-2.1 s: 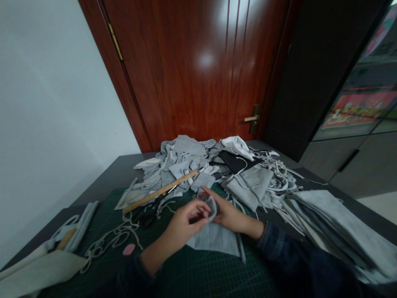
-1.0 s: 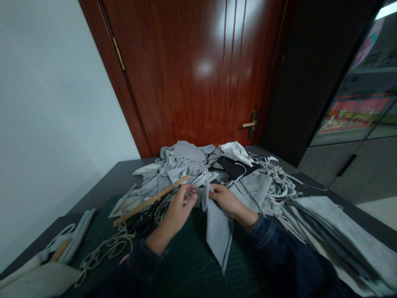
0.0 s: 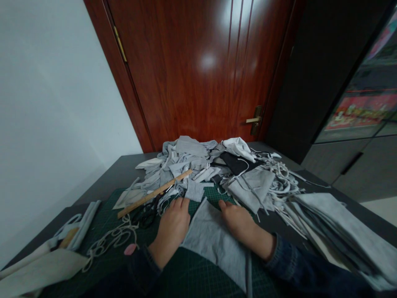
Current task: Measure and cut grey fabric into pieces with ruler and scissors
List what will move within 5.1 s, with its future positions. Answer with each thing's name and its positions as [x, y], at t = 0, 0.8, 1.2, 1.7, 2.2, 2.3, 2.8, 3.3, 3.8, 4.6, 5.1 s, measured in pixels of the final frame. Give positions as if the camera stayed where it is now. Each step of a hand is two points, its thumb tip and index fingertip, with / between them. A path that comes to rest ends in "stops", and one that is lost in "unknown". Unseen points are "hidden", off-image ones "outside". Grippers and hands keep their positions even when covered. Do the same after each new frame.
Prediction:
grey fabric piece: [218, 243] [215, 250] [219, 254] stops
wooden ruler: [156, 193] [156, 193] [157, 189] [155, 183] [191, 225] [193, 231] [192, 235] [186, 239] [184, 239] [192, 228] [190, 226]
left hand: [186, 217]/[194, 210] [189, 225]/[195, 208] [155, 198]/[158, 199] [141, 197]/[144, 191] [175, 248]/[187, 229] [177, 254]/[190, 235] [172, 257]/[189, 237] [173, 256]/[192, 236] [185, 227]/[188, 229] [186, 238]/[199, 226] [184, 235]/[195, 223]
right hand: [225, 212]/[219, 209] [209, 235]/[204, 222] [195, 229]/[187, 213] [194, 230]/[188, 213] [199, 232]/[204, 208] [203, 229]/[208, 205] [220, 220]/[220, 198] [217, 222]/[211, 203] [217, 221]/[212, 204] [212, 223]/[212, 202] [211, 222]/[210, 203]

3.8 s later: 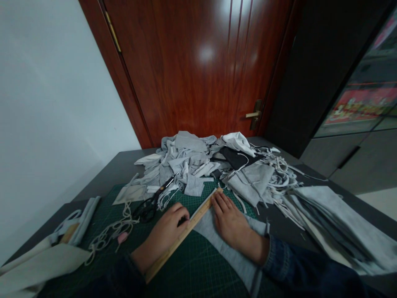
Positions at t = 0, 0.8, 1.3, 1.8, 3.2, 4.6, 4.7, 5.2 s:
wooden ruler: [185, 232] [191, 222] [190, 220] [189, 221] [182, 229] [191, 217] stops
pink tailor's chalk: [122, 238] [122, 238] [122, 238] [122, 238] hidden [220, 180] [219, 180] [215, 184]
left hand: [186, 220]/[189, 222] [187, 231]/[199, 219] [184, 228]/[195, 216] [183, 227]/[194, 215] [123, 230]/[122, 230] [209, 185]/[211, 188] [209, 185]/[210, 188] [205, 190]/[206, 194]
right hand: [217, 214]/[212, 197] [212, 215]/[212, 196] [211, 215]/[210, 196] [210, 215]/[209, 196] [211, 217]/[207, 198] [207, 215]/[207, 196] stops

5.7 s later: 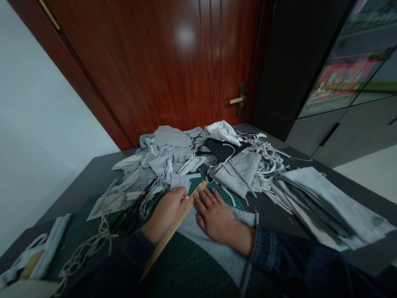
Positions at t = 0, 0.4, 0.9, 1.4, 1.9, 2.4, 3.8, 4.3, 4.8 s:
wooden ruler: [175, 227] [174, 227] [170, 233] [170, 234] [169, 235] [168, 236] [100, 213] [95, 222] [95, 222]
pink tailor's chalk: [185, 198] [190, 194] [177, 210] [174, 217] [172, 217] [168, 222] [143, 237] stops
black scissors: [135, 208] [135, 208] [135, 208] [135, 208] [135, 208] [135, 208] [135, 208] [137, 208] [127, 220]
left hand: [185, 198]/[187, 202] [189, 193]/[190, 197] [177, 210]/[176, 216] [174, 218]/[173, 223] [171, 217]/[172, 224] [169, 222]/[169, 229] [113, 214]/[113, 213] [128, 223]/[132, 216] [118, 236]/[127, 224]

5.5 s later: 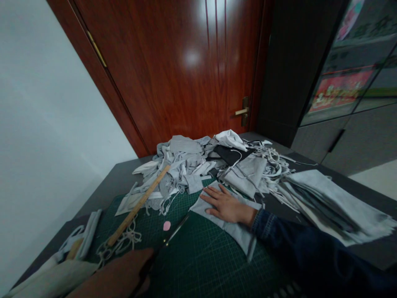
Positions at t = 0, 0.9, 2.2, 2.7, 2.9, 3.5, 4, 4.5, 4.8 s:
black scissors: [161, 247] [169, 230] [171, 223] [171, 224] [172, 224] [173, 222] stops
left hand: [147, 275]/[152, 268] [159, 255]/[167, 244] [159, 240]/[165, 236] [153, 241]/[161, 235] [154, 247]/[163, 233] [155, 245]/[164, 229] [156, 243]/[166, 231] [163, 240]/[167, 232] [159, 240]/[167, 229]

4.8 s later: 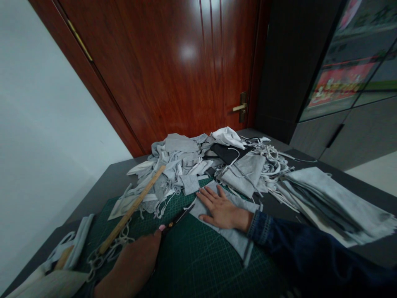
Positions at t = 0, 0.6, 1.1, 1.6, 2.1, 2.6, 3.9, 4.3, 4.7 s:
grey fabric piece: [224, 231] [224, 231] [224, 231] [224, 231] [224, 231] [224, 231] [224, 231] [224, 231] [226, 247]
black scissors: [170, 225] [170, 226] [172, 223] [171, 222] [173, 220] [174, 220] [177, 215] [175, 217] [171, 232]
left hand: [154, 246]/[163, 234] [147, 249]/[161, 231] [154, 243]/[163, 233] [152, 241]/[162, 232] [153, 241]/[163, 231] [157, 245]/[165, 230] [161, 233]/[170, 227] [158, 234]/[167, 230] [151, 262]/[164, 245]
right hand: [199, 219]/[196, 194] [199, 220]/[194, 202] [199, 219]/[194, 201] [199, 220]/[194, 201] [199, 219]/[196, 197] [199, 219]/[196, 198] [199, 219]/[197, 196] [199, 220]/[198, 193] [200, 238]/[197, 206]

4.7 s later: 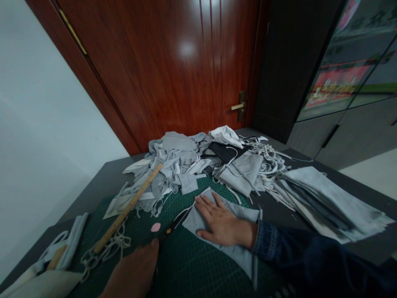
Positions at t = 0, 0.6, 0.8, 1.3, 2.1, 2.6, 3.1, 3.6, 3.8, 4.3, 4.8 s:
black scissors: [168, 231] [170, 229] [171, 227] [171, 228] [174, 224] [175, 223] [175, 224] [177, 220] [178, 219] stops
left hand: [148, 261]/[160, 244] [153, 258]/[162, 241] [155, 257]/[163, 240] [153, 257]/[163, 240] [157, 251]/[166, 237] [158, 250]/[169, 236] [157, 252]/[169, 237] [159, 240]/[169, 235] [160, 238]/[170, 232] [160, 238]/[169, 234] [162, 237]/[171, 228]

